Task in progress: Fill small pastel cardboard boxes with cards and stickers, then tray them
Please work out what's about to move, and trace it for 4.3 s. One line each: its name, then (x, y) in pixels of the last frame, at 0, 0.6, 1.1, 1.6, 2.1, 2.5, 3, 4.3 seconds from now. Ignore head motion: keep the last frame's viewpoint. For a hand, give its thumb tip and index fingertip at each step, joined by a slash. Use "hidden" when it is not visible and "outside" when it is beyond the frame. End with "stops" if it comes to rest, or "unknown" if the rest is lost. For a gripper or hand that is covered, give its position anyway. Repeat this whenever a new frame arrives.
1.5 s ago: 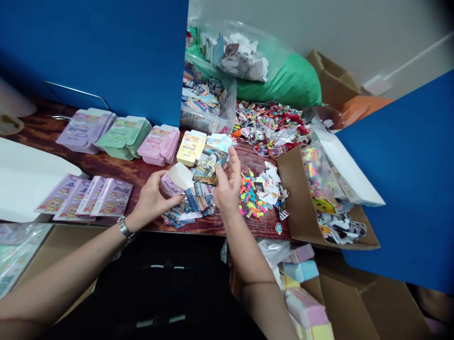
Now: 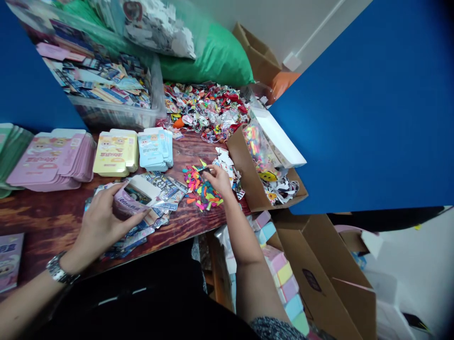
purple cardboard box: (135, 197) (151, 192) (140, 182) (134, 175) (138, 178) (130, 178) (124, 185) (74, 230)
small dark trinket: (204, 170) (180, 182) hidden hidden hidden hidden hidden hidden
small bagged charm: hidden hidden hidden hidden (180, 130) (178, 133) (174, 149) hidden
left hand: (143, 209)/(128, 183) (155, 204)/(144, 179) (152, 196)/(137, 171) (145, 198)/(129, 171) (148, 200)/(132, 173) (145, 199)/(129, 173) (148, 198)/(130, 175) (134, 215)/(113, 186)
right hand: (204, 174)/(205, 170) (178, 186)/(178, 185) (157, 184)/(151, 183) (170, 130)/(181, 131) (176, 132)/(184, 128) (177, 128)/(176, 128) (175, 147)/(176, 149) (129, 206)/(103, 200)

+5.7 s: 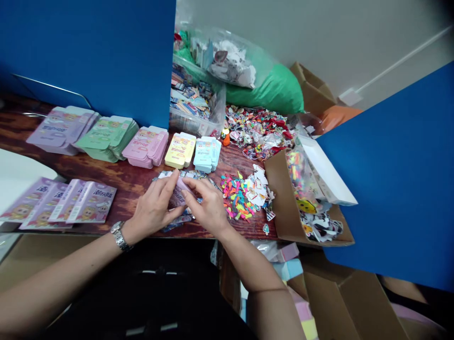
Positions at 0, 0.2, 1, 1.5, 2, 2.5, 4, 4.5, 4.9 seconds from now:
purple cardboard box: (178, 193) (178, 193) (165, 196) (113, 205) (107, 206) stops
purple cardboard box: hidden hidden hidden hidden (69, 120) (143, 170) (166, 188) (155, 196) (166, 183)
left hand: (183, 201)/(177, 171) (183, 201)/(173, 169) (161, 206)/(155, 173) (111, 184)/(85, 154) (82, 120)/(55, 120) (149, 181)/(130, 149) (169, 196)/(162, 162) (173, 206)/(151, 161) (172, 200)/(162, 167)
right hand: (184, 191)/(180, 180) (187, 189)/(181, 181) (172, 200)/(170, 179) (165, 202)/(158, 184) (164, 204)/(155, 191) (156, 181)/(155, 163) (177, 192)/(169, 179) (178, 187)/(176, 182) (201, 192)/(211, 178)

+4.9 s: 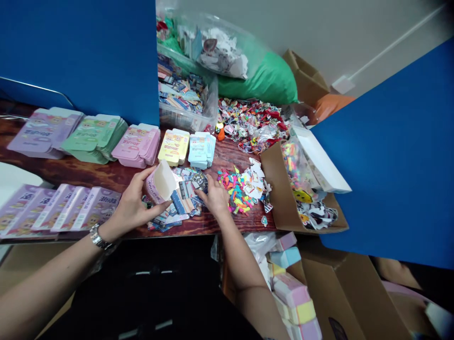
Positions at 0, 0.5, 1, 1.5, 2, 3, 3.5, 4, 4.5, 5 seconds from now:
purple cardboard box: (160, 183) (159, 186) (179, 191) (187, 186) (185, 187) (196, 186) (189, 180) (182, 180) (186, 178) (187, 178)
black picture card: (199, 180) (188, 177) hidden hidden hidden hidden hidden hidden hidden hidden
small colorful trinket: hidden hidden hidden (250, 186) (247, 178) (204, 179) hidden hidden hidden hidden
orange charm: (220, 133) (220, 133) (220, 133) (220, 133) (220, 133) (220, 133) (220, 133) (227, 140) (216, 125) (228, 117)
left hand: (168, 200)/(155, 167) (167, 195)/(157, 176) (183, 197)/(180, 176) (187, 197)/(183, 172) (187, 197)/(183, 173) (194, 195)/(193, 173) (189, 189)/(185, 165) (181, 189)/(178, 166) (185, 187)/(181, 165) (187, 186)/(182, 163)
right hand: (197, 190)/(208, 175) (207, 175)/(199, 171) (185, 196)/(182, 179) (245, 188)/(249, 185) (247, 179)/(245, 180) (205, 183)/(203, 182) (222, 142)/(223, 139) (227, 137)/(228, 139) (217, 128)/(219, 126) (231, 118)/(228, 117)

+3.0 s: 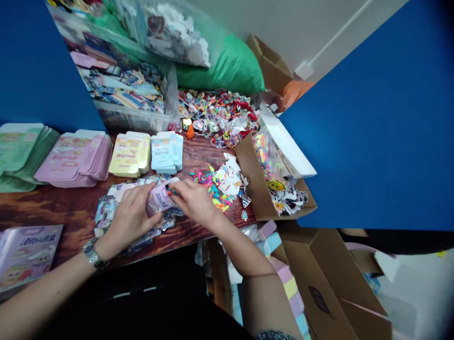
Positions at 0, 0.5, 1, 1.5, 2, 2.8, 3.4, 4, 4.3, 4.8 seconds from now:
purple cardboard box: (162, 197) (152, 193) (144, 194) (148, 191) (149, 191) (128, 201) (129, 204) (125, 211) (124, 214) (122, 220)
orange charm: (189, 131) (189, 131) (198, 137) (184, 122) (194, 112) (145, 186) (144, 194) (136, 200) (131, 202) (123, 208)
left hand: (161, 208)/(156, 184) (153, 203)/(144, 176) (144, 204)/(135, 178) (148, 201)/(139, 177) (150, 201)/(139, 175) (133, 211)/(120, 182) (135, 215)/(117, 188) (138, 219)/(116, 186) (136, 222)/(122, 195) (137, 225)/(111, 194)
right hand: (170, 194)/(168, 192) (190, 141)/(192, 137) (196, 135)/(198, 136) (185, 125)/(187, 123) (196, 114)/(194, 112) (138, 187)/(136, 185) (147, 190)/(140, 181) (128, 221)/(129, 212) (145, 211)/(131, 208) (136, 211)/(127, 205)

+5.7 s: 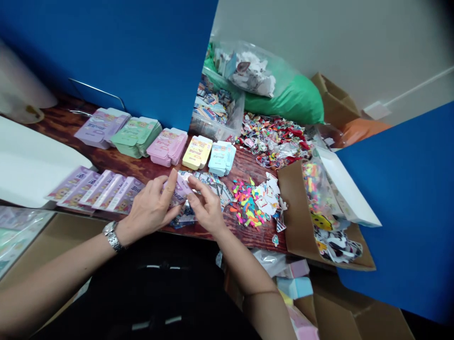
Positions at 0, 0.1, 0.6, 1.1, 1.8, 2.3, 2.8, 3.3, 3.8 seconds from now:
purple cardboard box: (128, 195) (128, 195) (128, 195) (128, 195) (128, 195) (128, 195) (144, 184) (150, 187) (147, 180)
purple cardboard box: (179, 190) (179, 189) (181, 192) (177, 194) (158, 199) (138, 198) (145, 179) (152, 184) (148, 177)
row of purple boxes: (88, 189) (88, 189) (88, 189) (88, 189) (88, 189) (93, 187) (107, 191) (120, 194) (114, 187)
left hand: (178, 200)/(176, 170) (176, 200)/(173, 171) (179, 202)/(175, 177) (179, 202)/(172, 174) (155, 209)/(159, 182) (88, 187)/(68, 164) (103, 211)/(85, 178) (119, 211)/(124, 195) (105, 185)/(94, 164)
right hand: (187, 195)/(187, 177) (178, 197)/(180, 178) (178, 194)/(177, 181) (190, 195)/(180, 188) (169, 193)/(162, 187) (141, 200)/(146, 182) (142, 191)/(147, 165) (141, 204)/(127, 192) (136, 176)/(131, 159)

